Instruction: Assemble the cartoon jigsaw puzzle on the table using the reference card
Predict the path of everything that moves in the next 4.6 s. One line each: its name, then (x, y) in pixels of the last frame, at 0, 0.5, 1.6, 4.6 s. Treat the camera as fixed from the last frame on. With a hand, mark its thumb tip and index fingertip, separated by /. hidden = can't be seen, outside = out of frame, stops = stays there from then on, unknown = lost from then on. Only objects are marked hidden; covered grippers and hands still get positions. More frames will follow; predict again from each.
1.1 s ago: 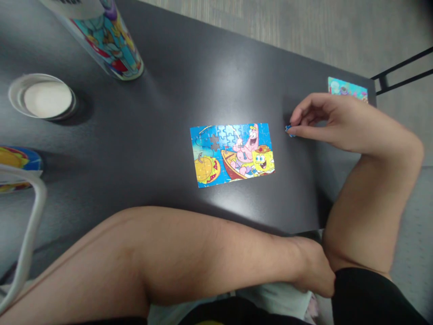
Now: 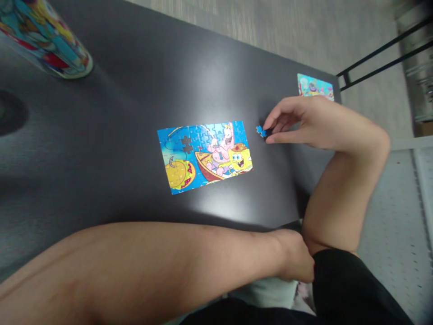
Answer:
blue SpongeBob boat jigsaw puzzle: (207, 155) (207, 155) (207, 155) (230, 156)
small blue jigsaw piece: (261, 132) (257, 122) (186, 147) hidden
left hand: (288, 271)/(284, 279) (288, 273)/(282, 276) (291, 273)/(293, 284) unknown
right hand: (263, 143)/(267, 133) (244, 139)/(253, 123) (186, 147)/(187, 148) (246, 158)/(250, 155)

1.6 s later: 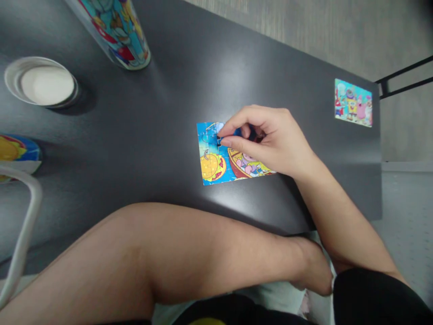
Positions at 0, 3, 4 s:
blue SpongeBob boat jigsaw puzzle: (238, 153) (254, 147) (341, 148)
right hand: (219, 140)/(218, 142) (274, 158)/(274, 156) (356, 170)/(353, 154)

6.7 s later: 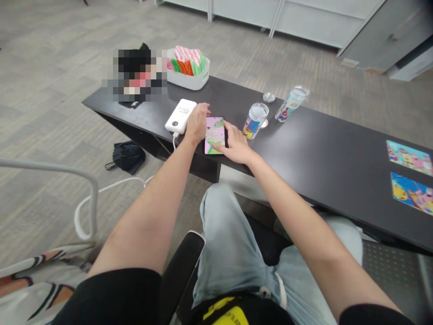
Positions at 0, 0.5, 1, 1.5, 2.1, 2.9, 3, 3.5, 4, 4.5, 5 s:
left hand: (204, 102)/(210, 109) (207, 103)/(210, 110) (208, 104)/(210, 110) (206, 102)/(209, 110) (203, 100)/(211, 109) (198, 99)/(212, 109) (199, 99)/(212, 110) (201, 99)/(212, 110) (204, 101)/(212, 111) (228, 139)/(204, 122) (220, 139)/(192, 120)
right hand: (213, 146)/(221, 123) (212, 148)/(221, 123) (222, 142)/(220, 126) (223, 139)/(221, 127) (225, 132)/(218, 125) (223, 133)/(218, 128) (224, 134)/(219, 124) (224, 134)/(222, 124) (222, 139)/(220, 135) (292, 166)/(289, 165) (342, 184)/(338, 182)

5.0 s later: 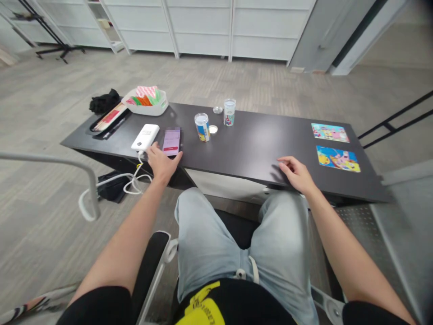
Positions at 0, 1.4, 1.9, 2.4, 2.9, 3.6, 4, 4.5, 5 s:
left hand: (180, 151)/(155, 141) (253, 158)/(246, 139) (256, 154)/(248, 135) (256, 156)/(249, 136) (256, 155)/(246, 137) (252, 155)/(244, 137) (252, 155)/(245, 137) stops
right hand: (276, 165)/(277, 164) (325, 161)/(333, 152) (323, 158)/(334, 149) (334, 151)/(349, 148) (324, 153)/(340, 147) (324, 152)/(340, 145) (323, 153)/(337, 147) stops

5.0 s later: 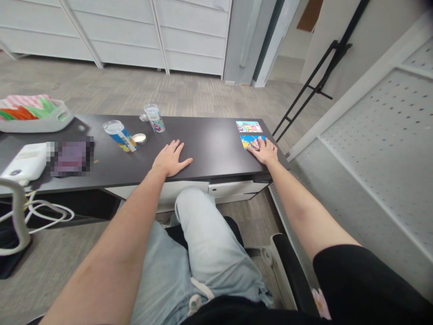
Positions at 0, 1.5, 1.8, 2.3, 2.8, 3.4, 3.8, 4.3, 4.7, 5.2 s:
turquoise cartoon jigsaw puzzle: (249, 126) (213, 132) (192, 151) (191, 153) (187, 154) (189, 151) (188, 150) (189, 145) (191, 144) (192, 143)
left hand: (191, 158)/(182, 144) (192, 159)/(183, 143) (192, 160)/(182, 143) (194, 162)/(179, 146) (195, 166)/(181, 149) (190, 160)/(186, 152) (190, 160)/(181, 148) (188, 154)/(184, 149) (187, 141)/(188, 139) (198, 150)/(191, 137)
right hand: (247, 147)/(258, 140) (212, 145)/(213, 139) (198, 153)/(198, 139) (191, 161)/(198, 138) (191, 164)/(196, 140) (192, 161)/(196, 142) (190, 157)/(192, 136) (189, 154)/(190, 137) (191, 154)/(186, 137) (194, 138)/(188, 130)

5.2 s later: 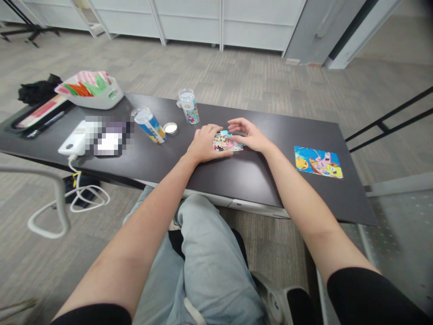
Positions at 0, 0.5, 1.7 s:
left hand: (232, 153)/(226, 134) (231, 156)/(226, 134) (226, 156)/(223, 142)
right hand: (230, 138)/(225, 125) (230, 151)/(227, 137) (228, 154)/(227, 141)

